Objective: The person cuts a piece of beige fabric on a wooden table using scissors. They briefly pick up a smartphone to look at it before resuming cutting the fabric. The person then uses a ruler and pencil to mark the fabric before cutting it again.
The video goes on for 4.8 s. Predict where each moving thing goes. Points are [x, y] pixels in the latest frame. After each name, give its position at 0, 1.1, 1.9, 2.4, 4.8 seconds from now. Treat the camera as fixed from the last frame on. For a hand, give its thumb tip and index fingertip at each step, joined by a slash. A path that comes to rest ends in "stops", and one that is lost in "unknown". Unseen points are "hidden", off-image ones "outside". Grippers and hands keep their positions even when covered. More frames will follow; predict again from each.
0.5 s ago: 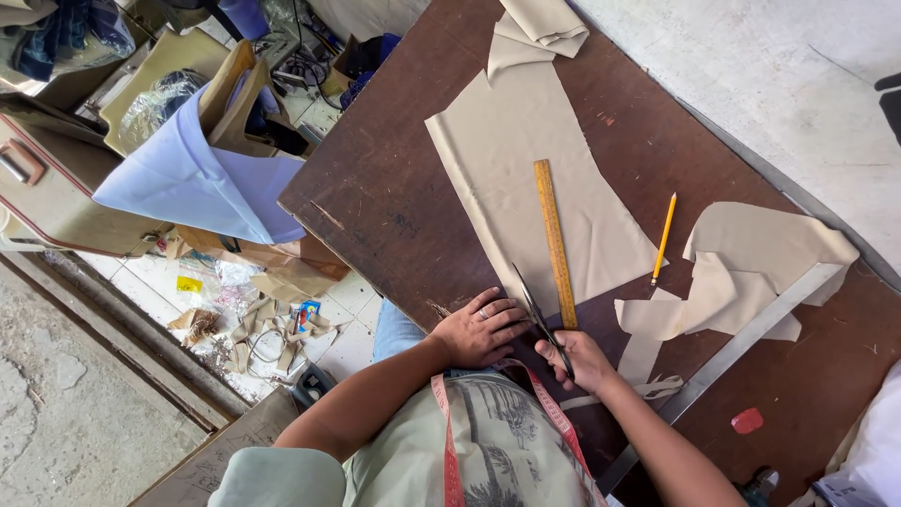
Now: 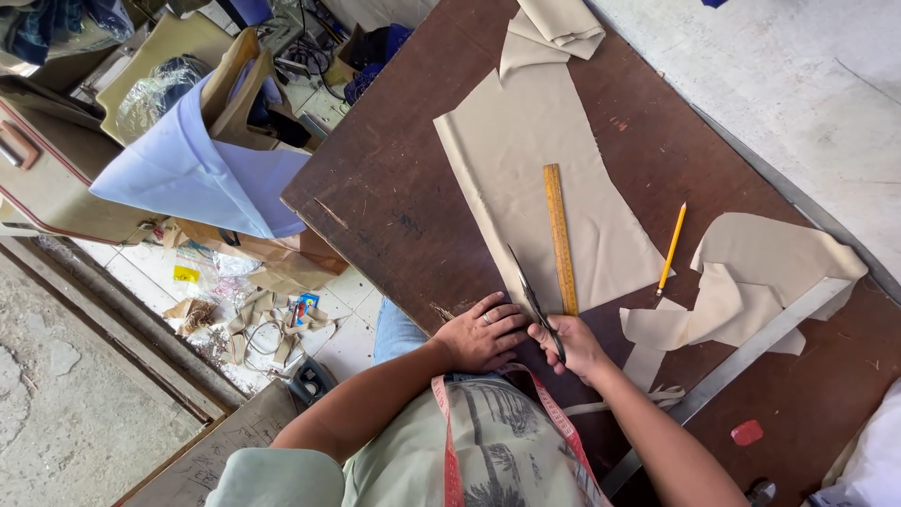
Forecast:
black-handled scissors: [535, 306] [510, 255] [489, 213] [479, 195] hidden
left hand: [518, 354]/[527, 334] [516, 351]/[530, 330] [514, 354]/[530, 329] [513, 353]/[530, 327] outside
right hand: [527, 323]/[542, 346] [500, 277]/[521, 300] [484, 241]/[500, 258] [474, 219]/[490, 239] [503, 245]/[520, 233]

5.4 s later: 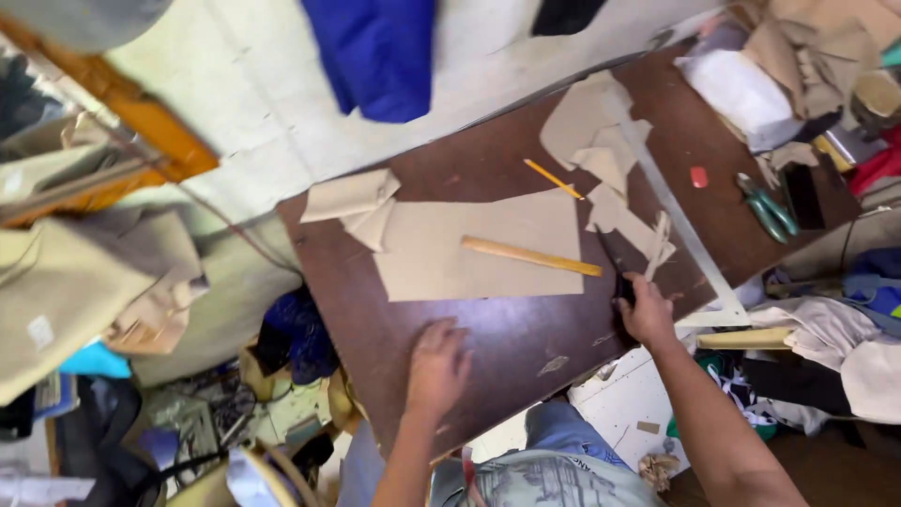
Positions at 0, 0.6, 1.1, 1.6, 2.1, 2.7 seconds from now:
black-handled scissors: [617, 273] [714, 194] stops
small flat beige fabric piece: [635, 231] [635, 231] [618, 230] [534, 284] [536, 291] [528, 301]
bunch of crumpled beige fabric scraps: [605, 165] [605, 165] [605, 165] [605, 163] [614, 157] [625, 186]
left hand: [467, 351]/[468, 330] [621, 260]/[611, 225] [609, 229]/[606, 227] [505, 307]/[495, 316] [519, 328]/[512, 324] [497, 335]/[487, 331]
right hand: [620, 299]/[626, 275] [712, 226]/[714, 205] [640, 269]/[631, 255] [604, 176]/[604, 168] [620, 158]/[618, 138] [635, 175]/[626, 169]

